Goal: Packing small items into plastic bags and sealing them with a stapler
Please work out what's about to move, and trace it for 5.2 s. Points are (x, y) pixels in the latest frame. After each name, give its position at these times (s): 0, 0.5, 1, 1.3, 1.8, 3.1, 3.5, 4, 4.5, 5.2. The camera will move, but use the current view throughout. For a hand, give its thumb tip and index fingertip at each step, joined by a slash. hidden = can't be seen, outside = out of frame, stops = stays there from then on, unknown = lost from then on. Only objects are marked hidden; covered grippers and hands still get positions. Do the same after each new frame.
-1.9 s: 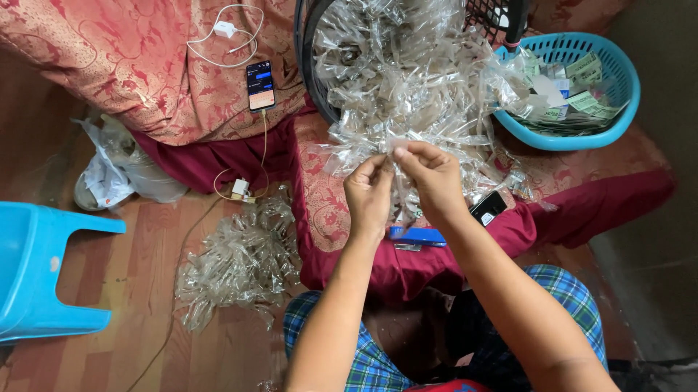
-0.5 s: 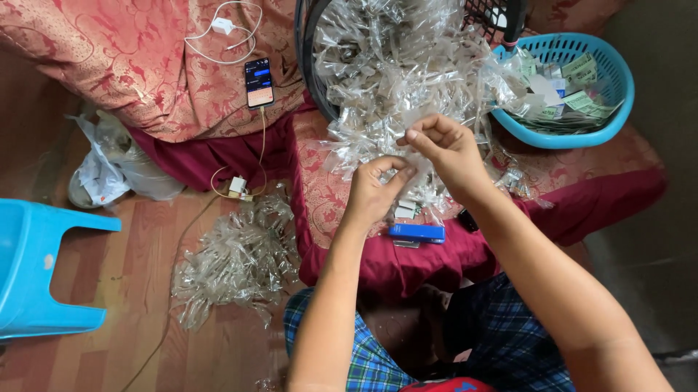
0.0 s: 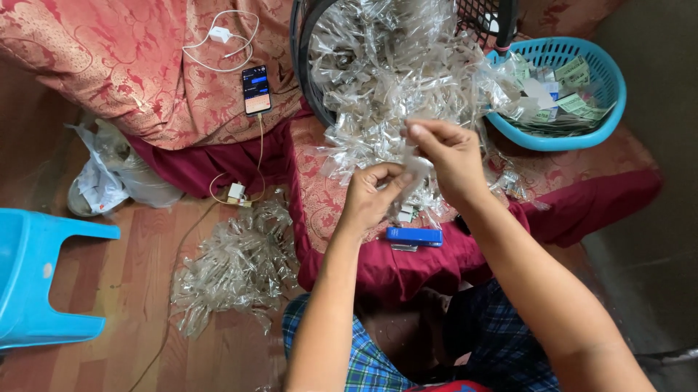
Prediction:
bunch of clear plastic packets: (408, 180) (389, 176) (393, 177) (387, 172) (409, 181) (403, 182) (410, 183) (492, 164) (523, 156) (539, 144)
left hand: (415, 178)/(413, 181) (384, 153)/(388, 155) (397, 158)/(401, 163) (383, 154)/(389, 160) (408, 167)/(411, 176) (403, 161)/(407, 165) (412, 169)/(416, 163) (398, 209)/(401, 207) (429, 201)/(414, 173) (381, 196)/(386, 171)
right hand: (408, 126)/(409, 119) (378, 156)/(389, 131) (389, 145)/(387, 144) (426, 186)/(427, 192) (424, 130)/(427, 122) (401, 147)/(401, 147) (403, 155)/(403, 151) (497, 116)/(498, 117) (520, 108)/(523, 108) (555, 93)/(550, 89)

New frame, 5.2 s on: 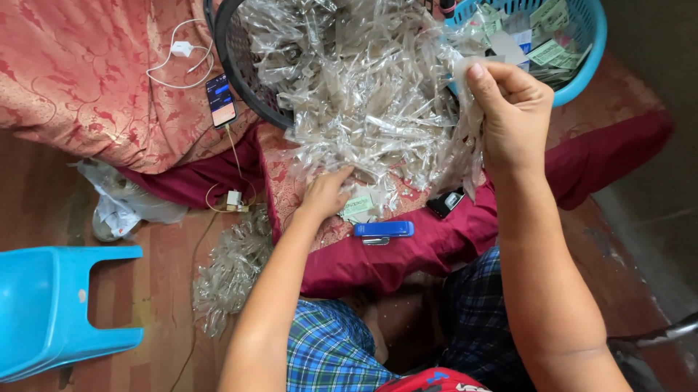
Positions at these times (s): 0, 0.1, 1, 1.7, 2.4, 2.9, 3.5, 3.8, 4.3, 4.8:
bunch of clear plastic packets: (467, 128) (463, 130) (461, 132) (460, 131) (457, 133) (445, 137) (408, 165) (342, 215) (350, 205) (348, 201)
green and white label card: (358, 204) (358, 204) (358, 204) (358, 204) (358, 204) (304, 245) (279, 187) (274, 189) (260, 181) (263, 182)
left hand: (350, 192)/(352, 164) (342, 191)/(360, 158) (384, 216)/(376, 185) (316, 196)/(314, 202) (351, 219)/(351, 192) (319, 255)/(302, 224) (297, 170)/(292, 154) (326, 165)/(324, 149) (324, 163)/(325, 154) (310, 166)/(301, 145)
right hand: (470, 70)/(469, 64) (466, 73)/(465, 65) (462, 74)/(461, 73) (461, 76)/(460, 73) (455, 77)/(455, 75) (441, 80)/(442, 81) (382, 110)/(386, 107) (313, 193)/(312, 186) (328, 152)/(329, 147) (336, 168)/(347, 143)

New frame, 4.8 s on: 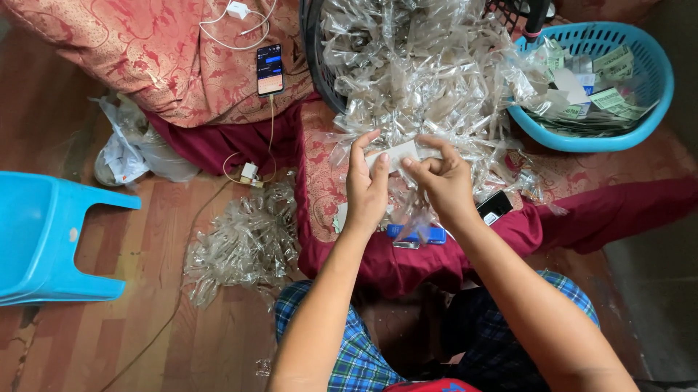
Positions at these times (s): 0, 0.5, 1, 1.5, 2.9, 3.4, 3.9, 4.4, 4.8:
blue stapler: (417, 233) (417, 233) (417, 233) (439, 164) (398, 194) (389, 244) stops
bunch of clear plastic packets: (410, 198) (407, 192) (389, 188) (373, 188) (329, 174) (320, 176) (371, 222) stops
green and white label card: (393, 157) (399, 154) (380, 151) (373, 149) (317, 131) (310, 134) (331, 187) (351, 238) (351, 238)
bunch of clear plastic packets: hidden hidden hidden hidden hidden hidden (415, 179) (348, 166) (351, 170)
left hand: (382, 156)/(376, 132) (419, 157)/(408, 179) (391, 160)/(383, 175) (383, 157)/(376, 169) (315, 144)/(320, 143) (310, 142)/(309, 155) (405, 179)/(404, 176) (334, 148)/(347, 137) (346, 144)/(347, 138)
right hand: (403, 164)/(418, 141) (409, 155)/(415, 159) (417, 227)/(419, 220) (427, 182)/(425, 171) (384, 213)/(400, 191) (416, 200)/(415, 187) (420, 168)/(427, 161) (400, 160)/(400, 151) (410, 159)/(412, 155)

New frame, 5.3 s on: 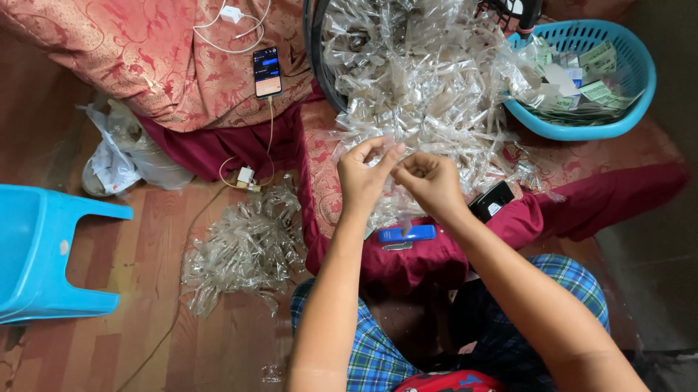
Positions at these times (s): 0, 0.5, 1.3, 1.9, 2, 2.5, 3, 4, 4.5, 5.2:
bunch of clear plastic packets: (393, 174) (397, 163) (384, 169) (392, 172) (400, 168) (391, 172) (399, 171) (390, 169) (408, 167) (397, 172)
left hand: (405, 147)/(395, 141) (401, 147)/(358, 106) (384, 138)/(389, 141) (399, 141)/(399, 148) (414, 148)/(412, 152) (390, 139)/(392, 143) (388, 131)/(408, 143) (394, 144)/(397, 151) (416, 153)/(417, 156) (393, 142)/(399, 139)
right hand: (394, 173)/(394, 175) (404, 142)/(406, 133) (420, 166)/(423, 167) (403, 153)/(402, 150) (394, 128)/(394, 124) (389, 141)/(395, 121) (401, 129)/(402, 128) (388, 155)/(394, 150) (395, 119)/(397, 119) (388, 130)/(389, 128)

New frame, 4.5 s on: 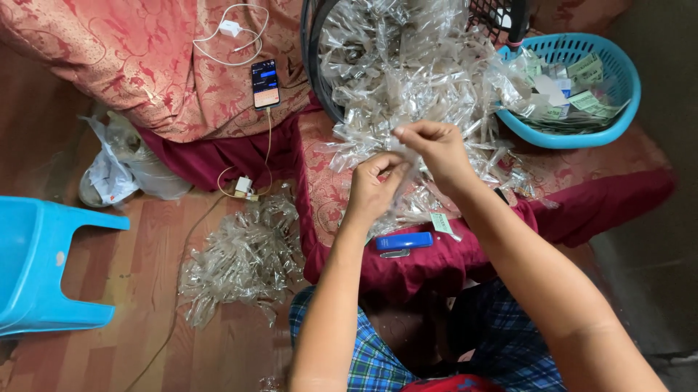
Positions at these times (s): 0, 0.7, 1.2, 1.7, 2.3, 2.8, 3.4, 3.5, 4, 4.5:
bunch of clear plastic packets: (406, 176) (395, 181) (396, 174) (379, 177) (413, 182) (410, 176) (381, 178) (387, 178) (399, 183) (406, 183)
left hand: (413, 163)/(415, 166) (391, 152)/(396, 150) (398, 150)/(400, 154) (379, 147)/(381, 152) (415, 166)/(417, 166) (407, 159)/(409, 165) (374, 149)/(378, 149) (380, 152)/(385, 154) (398, 158)/(403, 155) (416, 169)/(411, 150)
right hand: (393, 130)/(394, 130) (385, 141)/(387, 138) (405, 136)/(402, 138) (421, 148)/(426, 151) (402, 148)/(407, 166) (400, 117)/(420, 112) (417, 125)/(421, 125) (390, 147)/(394, 141) (388, 148)/(392, 143) (395, 150)/(397, 144)

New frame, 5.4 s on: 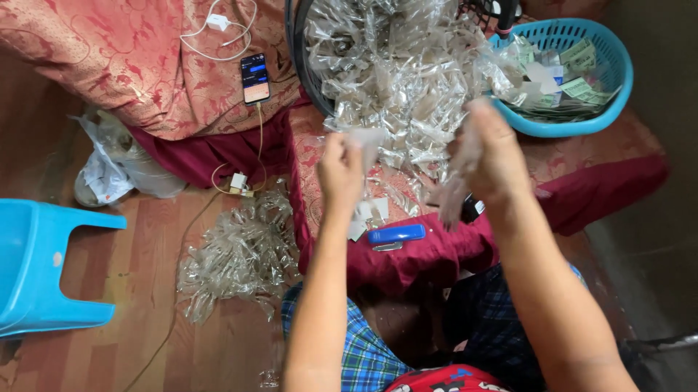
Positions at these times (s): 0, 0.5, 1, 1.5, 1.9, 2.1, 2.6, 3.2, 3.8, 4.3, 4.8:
blue stapler: (396, 234) (396, 234) (396, 234) (396, 234) (399, 234) (404, 192) (398, 114) (425, 109) (434, 221) stops
bunch of clear plastic packets: (458, 174) (386, 172) (383, 174) (378, 177) (364, 167) (375, 169) (393, 182) (381, 174) (318, 154) (321, 157) (334, 206)
green and white label card: (365, 139) (366, 129) (374, 137) (367, 137) (353, 134) (362, 134) (380, 152) (367, 138) (286, 123) (295, 121) (378, 209)
clear plastic packet: hidden hidden hidden hidden hidden hidden hidden hidden hidden (389, 170) (402, 143)
left hand: (358, 146)/(357, 142) (363, 145)/(362, 139) (373, 145)/(372, 146) (373, 144)/(371, 166) (357, 140)/(357, 157) (367, 142)/(368, 158) (388, 151)/(384, 169) (375, 144)/(379, 156) (295, 138)/(306, 145) (302, 136)/(306, 147) (407, 156)/(405, 160)
right hand: (475, 109)/(463, 109) (374, 132)/(424, 84) (374, 137)/(381, 137) (401, 144)/(411, 142) (408, 243)/(402, 228) (406, 207)/(395, 197) (395, 83)/(391, 108) (443, 68)/(417, 100) (384, 204)/(394, 188) (393, 168)/(396, 164) (413, 151)/(413, 153)

